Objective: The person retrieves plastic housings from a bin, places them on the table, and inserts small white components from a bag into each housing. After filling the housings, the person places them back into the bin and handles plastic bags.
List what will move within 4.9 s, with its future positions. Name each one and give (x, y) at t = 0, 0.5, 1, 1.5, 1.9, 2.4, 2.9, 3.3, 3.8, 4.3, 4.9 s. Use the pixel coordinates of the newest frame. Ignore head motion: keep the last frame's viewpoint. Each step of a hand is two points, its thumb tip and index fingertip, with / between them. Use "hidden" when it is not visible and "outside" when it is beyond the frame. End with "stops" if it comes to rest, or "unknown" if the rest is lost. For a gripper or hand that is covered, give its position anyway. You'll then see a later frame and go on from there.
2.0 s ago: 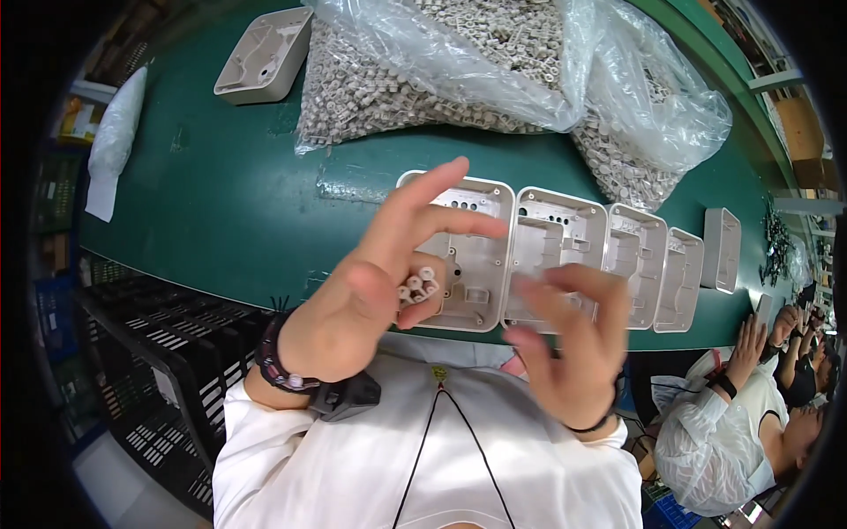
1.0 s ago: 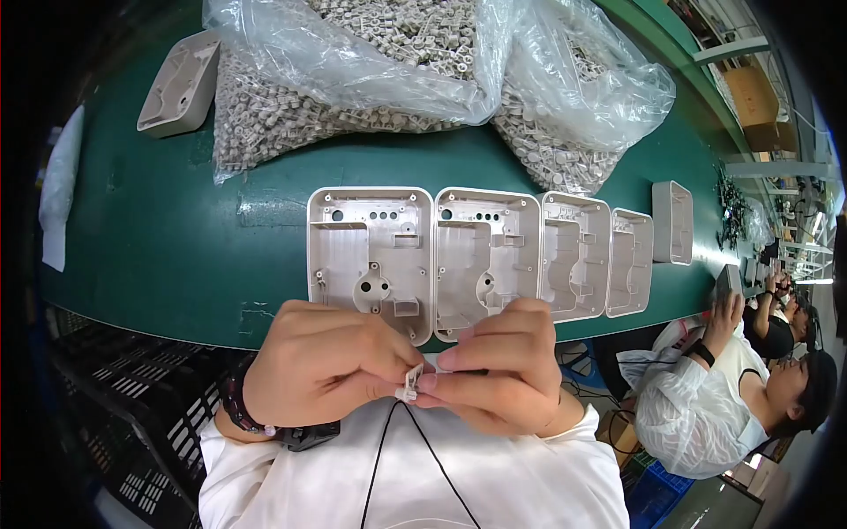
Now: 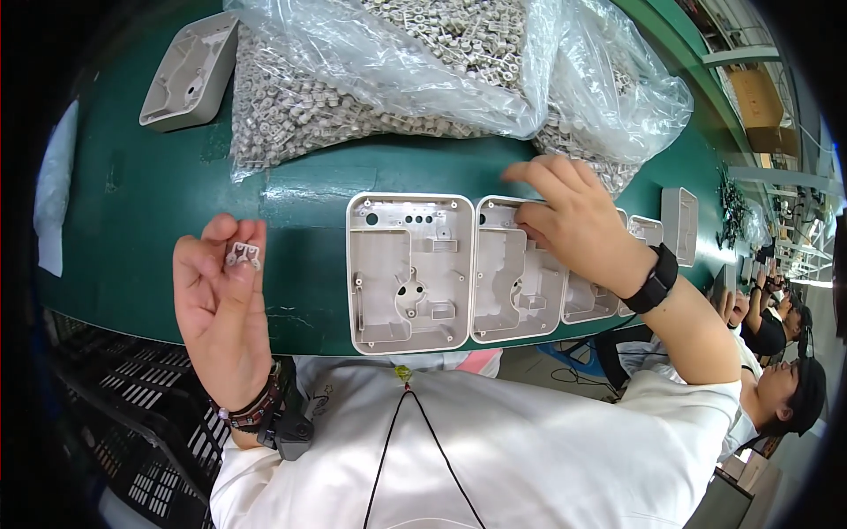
white plastic housing: (189, 71) (189, 71) (189, 71) (189, 70) (183, 107) (266, 280) (302, 278) (318, 265) (288, 283) stops
small white plastic components: (242, 257) (382, 310) (366, 318) hidden hidden hidden hidden hidden hidden hidden hidden
left hand: (243, 268)/(213, 271) (390, 330)/(401, 265) (382, 323)/(362, 211) (181, 103)/(169, 81) (198, 167)/(190, 138) (291, 352)/(286, 316) (321, 358)/(325, 323) (333, 361)/(329, 319) (264, 392)/(238, 326) (265, 330)/(251, 298) (256, 307)/(246, 288)
right hand: (533, 226)/(536, 217) (456, 311)/(443, 291) (400, 324)/(394, 305) (431, 216)/(434, 206) (436, 227)/(437, 217) (436, 220)/(434, 211) outside (460, 8)/outside (309, 301)/(259, 288) (287, 304)/(253, 297) (329, 225)/(327, 214)

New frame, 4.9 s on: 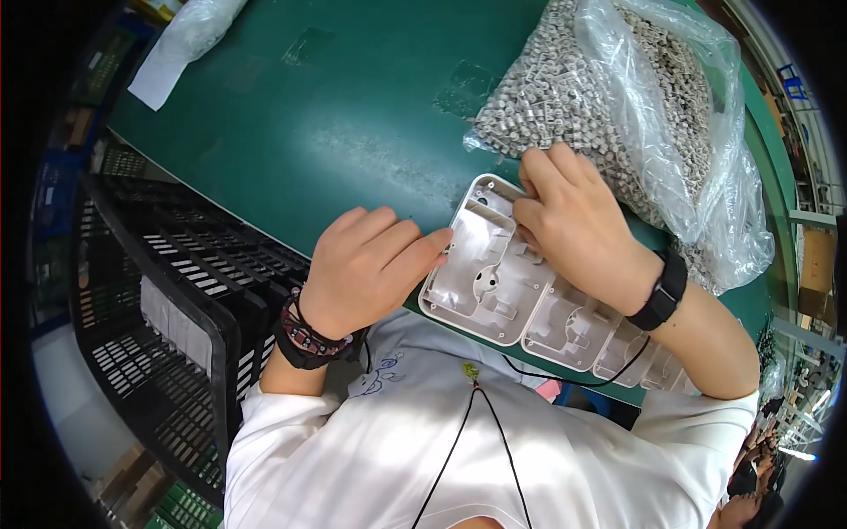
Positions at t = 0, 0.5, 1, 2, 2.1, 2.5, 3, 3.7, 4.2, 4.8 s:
handful of small white buttons: hidden hidden hidden hidden hidden hidden (615, 371) (644, 411) hidden hidden
left hand: (429, 259)/(438, 238) (430, 255)/(439, 239) (526, 347)/(556, 361) (584, 392)/(645, 373) (591, 395)/(650, 367) (646, 341)/(653, 385) (619, 331)/(631, 359) (645, 431)/(633, 409) (623, 408)/(629, 386) (562, 356)/(599, 320)
right hand: (532, 229)/(539, 221) (626, 243)/(623, 203) (710, 200)/(710, 173) (791, 213)/(793, 209) (804, 271)/(799, 257) (569, 399)/(594, 378) (592, 412)/(606, 402) (634, 425)/(662, 412) (661, 411)/(675, 401) (637, 294)/(632, 285)

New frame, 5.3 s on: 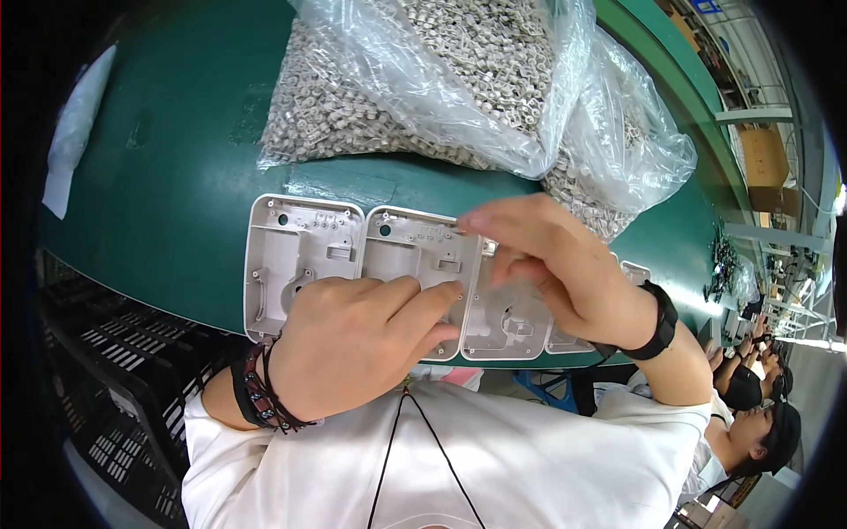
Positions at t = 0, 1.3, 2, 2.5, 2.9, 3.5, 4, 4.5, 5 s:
handful of small white buttons: hidden hidden (257, 290) (244, 270) (234, 255) hidden hidden (209, 312) hidden
left hand: (440, 339)/(445, 297) (350, 326)/(348, 299) (261, 321)/(310, 219) (125, 285)/(272, 224) (219, 257)/(255, 236) (268, 280)/(249, 243) (284, 285)/(268, 246) (231, 297)/(223, 271) (676, 163)/(696, 173)
right hand: (520, 263)/(472, 233) (409, 241)/(413, 231) (330, 320)/(298, 284) (271, 311)/(238, 304) (272, 257)/(231, 252) (309, 214)/(305, 207) (331, 225)/(311, 221) (515, 398)/(475, 395) (537, 381)/(544, 374)

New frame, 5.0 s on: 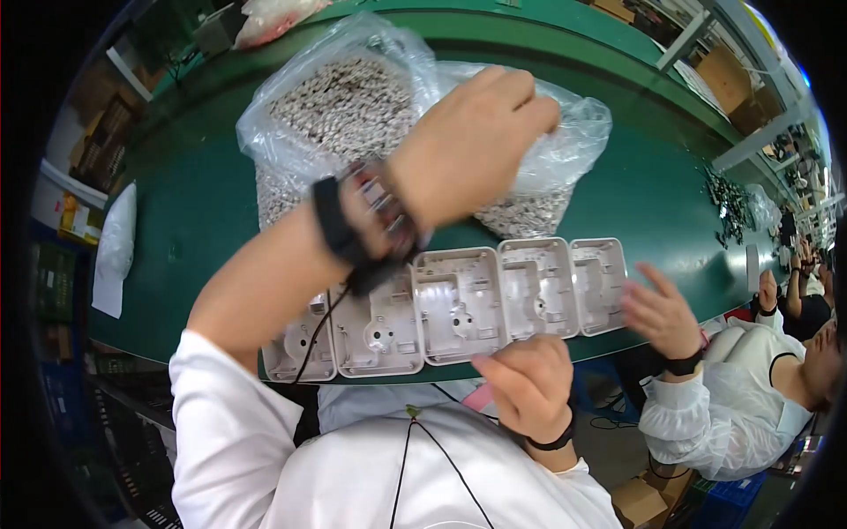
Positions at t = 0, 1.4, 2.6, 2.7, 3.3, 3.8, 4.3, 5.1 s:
white plastic housing: (298, 337) (298, 337) (294, 322) (297, 320) (330, 321) (603, 278) (608, 150) hidden
white plastic housing: (377, 324) (377, 324) (377, 324) (377, 324) (415, 294) (647, 271) (634, 153) hidden
white plastic housing: (461, 304) (461, 304) (460, 288) (466, 286) (500, 303) (677, 284) (657, 161) hidden
left hand: (518, 126)/(548, 120) (258, 329)/(258, 316) (272, 326)/(253, 285) (276, 323)/(256, 281) (287, 331)/(289, 299) (578, 298)/(576, 262) (614, 183)/(624, 163) (206, 464)/(212, 468)
right hand: (496, 370)/(482, 356) (457, 63)/(454, 56) (522, 299)/(516, 258) (515, 311)/(511, 269) (537, 346)/(541, 286) (677, 297)/(697, 284) (668, 158)/(667, 154) (138, 367)/(129, 369)

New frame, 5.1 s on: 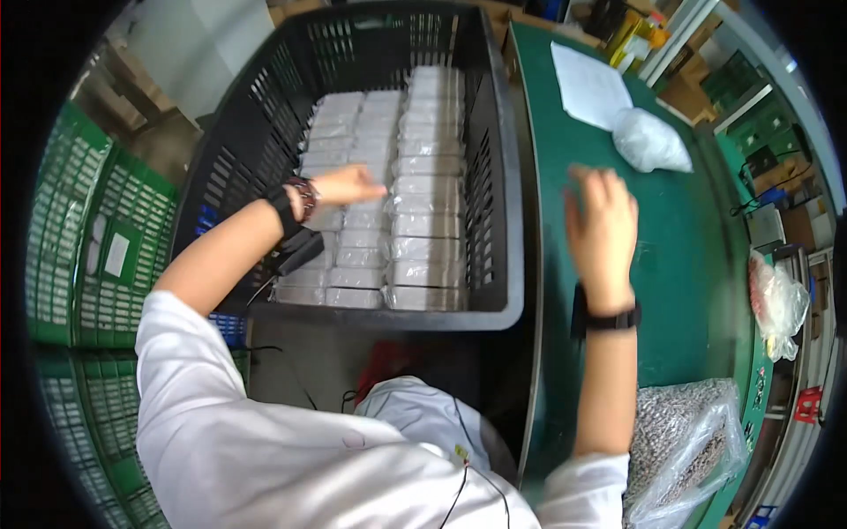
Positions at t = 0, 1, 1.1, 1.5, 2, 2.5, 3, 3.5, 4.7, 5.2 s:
bunch of clear plastic bags: (426, 261) (429, 262) (433, 251) (481, 163) (548, 216) (537, 214) (521, 203) (516, 202) (570, 192) (572, 185)
clear plastic bag: (426, 299) (426, 299) (426, 299) (426, 299) (422, 299) (352, 236) hidden hidden hidden hidden
clear plastic bag: hidden hidden hidden hidden hidden hidden hidden hidden (415, 172) (397, 182)
left hand: (381, 193)/(368, 190) (396, 237)/(399, 258) (419, 223)/(417, 247) (488, 102)/(483, 129) (394, 295)/(381, 302) (396, 187)/(369, 183) (390, 216)/(372, 223) (429, 166)/(421, 167) (405, 166)/(379, 174) (394, 137)/(385, 149)
right hand: (574, 198)/(574, 178) (599, 177)/(587, 173) (599, 179)/(586, 175) (495, 171)/(501, 140) (566, 192)/(566, 182) (555, 195)/(551, 185) (538, 189)/(534, 178) (534, 195)/(531, 184) (578, 165)/(572, 169) (570, 162)/(562, 165)

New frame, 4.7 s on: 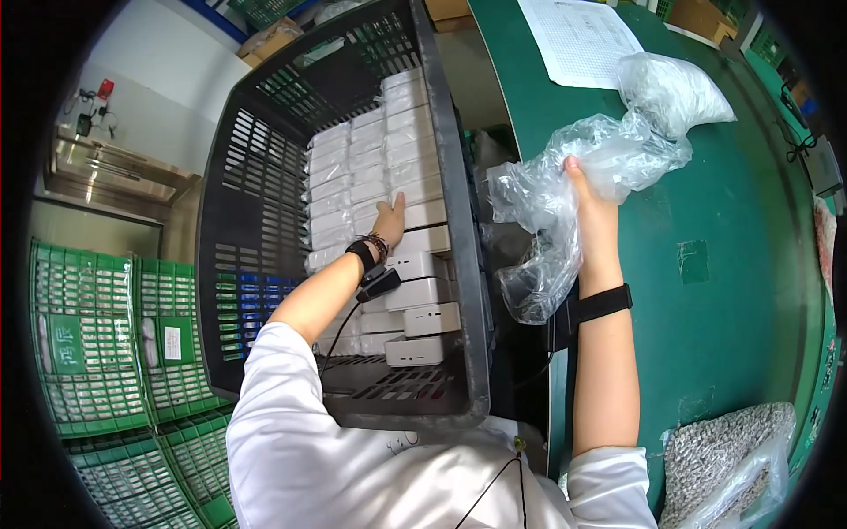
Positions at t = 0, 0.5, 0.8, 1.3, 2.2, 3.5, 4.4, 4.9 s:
bunch of clear plastic bags: (569, 198) (567, 190) (571, 192) (615, 222) (583, 192) (609, 223) (605, 204) (599, 207)
clear plastic bag: (418, 192) (402, 209) (415, 160) (506, 95) (529, 67) stops
clear plastic bag: hidden hidden hidden hidden (424, 155) (520, 96) hidden hidden
left hand: (402, 193)/(385, 204) (380, 166)/(379, 179) (393, 84)/(406, 104) (668, 174)/(654, 199) (409, 142)/(377, 151) (663, 164)/(639, 169) (395, 116)/(394, 132) (395, 117)/(389, 126)
right hand: (571, 157)/(572, 157) (558, 157)/(558, 156) (550, 174)/(552, 160) (575, 209)/(575, 182) (603, 178)/(594, 165) (568, 177)/(580, 155) (620, 193)/(632, 179) (618, 190)/(627, 178)

